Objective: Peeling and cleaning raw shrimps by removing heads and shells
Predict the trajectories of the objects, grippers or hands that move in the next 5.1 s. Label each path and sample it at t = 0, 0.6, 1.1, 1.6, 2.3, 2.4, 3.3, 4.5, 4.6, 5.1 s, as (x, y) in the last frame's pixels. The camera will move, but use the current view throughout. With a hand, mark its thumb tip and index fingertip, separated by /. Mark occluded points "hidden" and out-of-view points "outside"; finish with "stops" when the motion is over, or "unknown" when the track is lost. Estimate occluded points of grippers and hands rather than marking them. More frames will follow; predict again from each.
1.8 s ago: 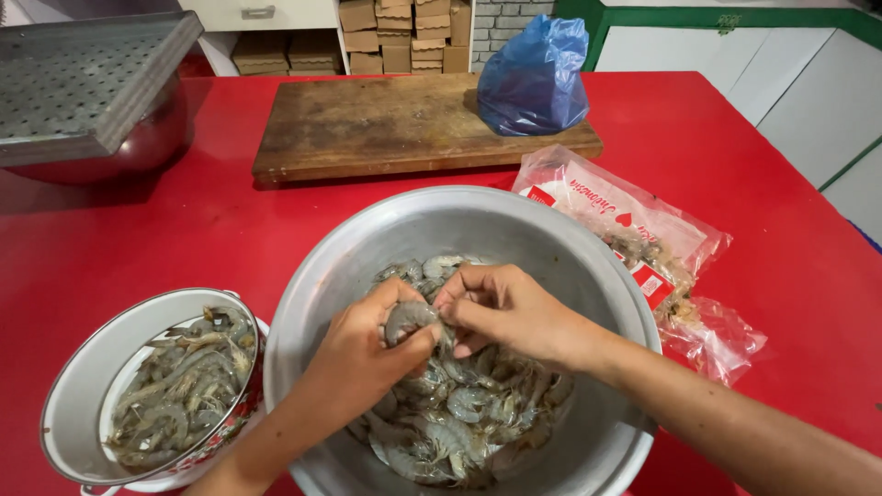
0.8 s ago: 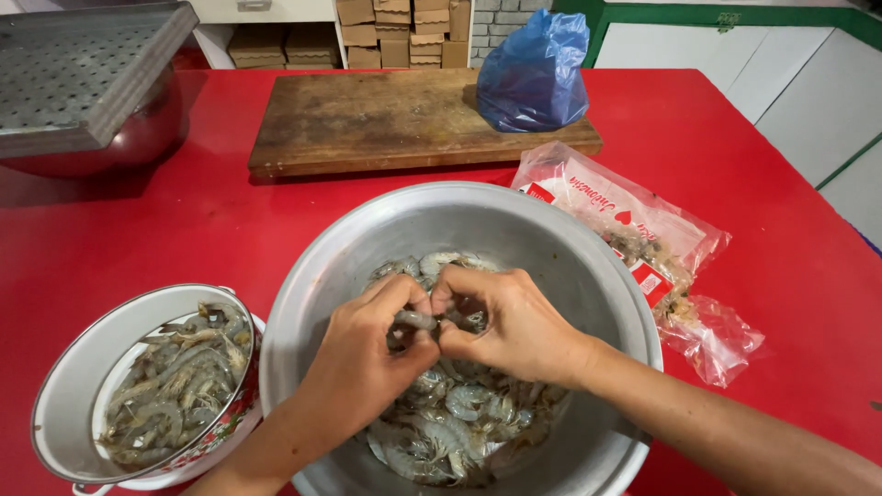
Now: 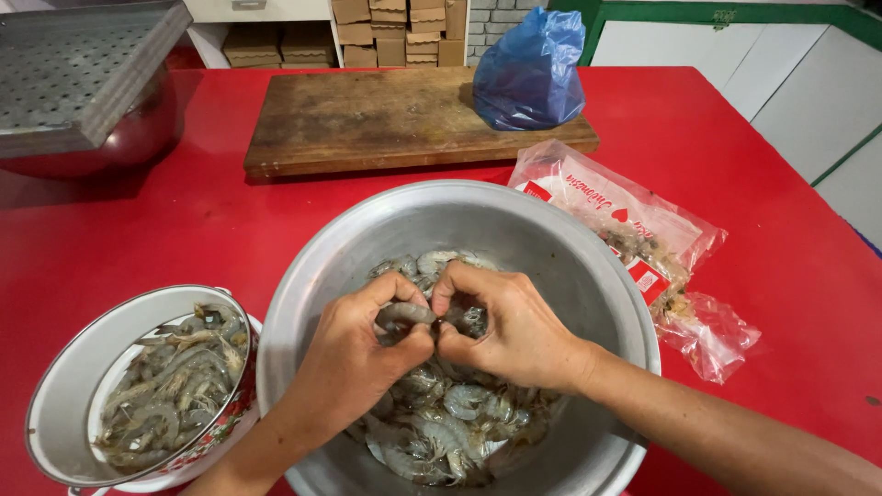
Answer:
raw grey shrimp: (405, 314) (400, 305) (395, 309) (392, 313) (378, 313) (377, 317) (401, 322) (391, 315) stops
left hand: (423, 334)/(423, 325) (419, 325)/(425, 316) (412, 326)/(413, 316) (417, 332)/(416, 313) (400, 314)/(395, 336) (398, 317)/(395, 341) (392, 338)/(397, 308) (392, 327)/(409, 344) (389, 325)/(402, 341) (394, 318)/(406, 337)
right hand: (450, 333)/(443, 316) (452, 331)/(442, 317) (441, 332)/(439, 324) (421, 325)/(417, 310) (543, 268)/(537, 267) (644, 235)/(627, 235) (685, 260)/(679, 253) (413, 327)/(417, 322) (411, 324)/(415, 321) (399, 320)/(405, 316)

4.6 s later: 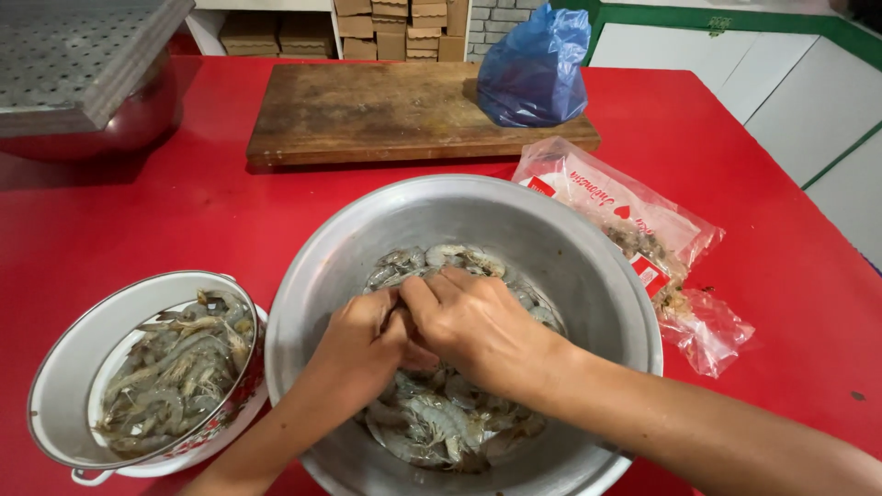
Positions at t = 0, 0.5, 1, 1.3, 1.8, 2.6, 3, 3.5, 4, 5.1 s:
left hand: (400, 316)/(412, 331) (405, 308)/(416, 328) (407, 310)/(421, 310) (400, 309)/(419, 324) (396, 316)/(417, 337) (396, 310)/(424, 317) (389, 300)/(409, 296) (407, 300)/(395, 285) (405, 308)/(392, 313) (376, 298)/(394, 330)
right hand: (422, 315)/(427, 312) (410, 310)/(417, 306) (429, 309)/(422, 294) (425, 309)/(422, 293) (421, 306)/(411, 298) (428, 304)/(411, 290) (428, 301)/(402, 281) (431, 288)/(427, 285) (420, 291)/(419, 286) (457, 268)/(435, 286)

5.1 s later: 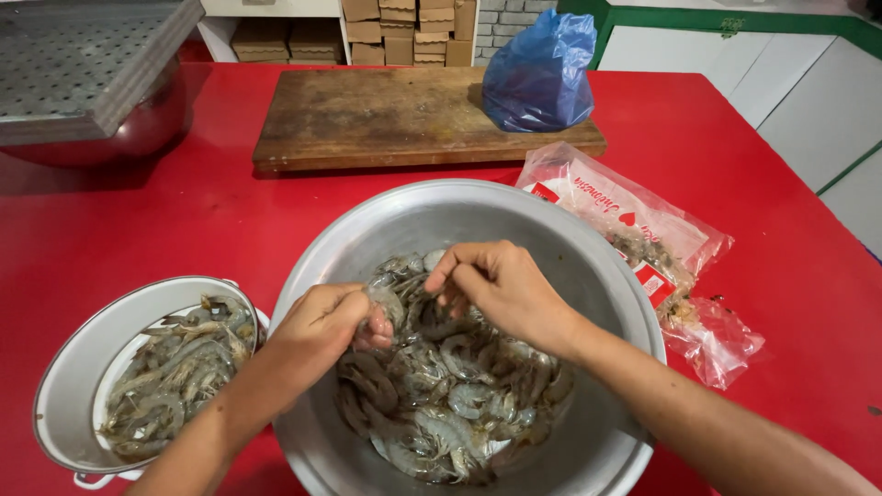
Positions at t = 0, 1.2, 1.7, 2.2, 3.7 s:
raw grey shrimp: (386, 304) (407, 301) (424, 311) (411, 340) (429, 339)
left hand: (373, 305)/(392, 337) (393, 316)/(399, 342) (446, 333)/(415, 326) (411, 327)/(398, 360) (414, 348)/(418, 357)
right hand: (455, 275)/(432, 293) (423, 310)/(415, 307) (430, 302)/(435, 312) (422, 334)/(421, 317) (446, 329)/(439, 337)

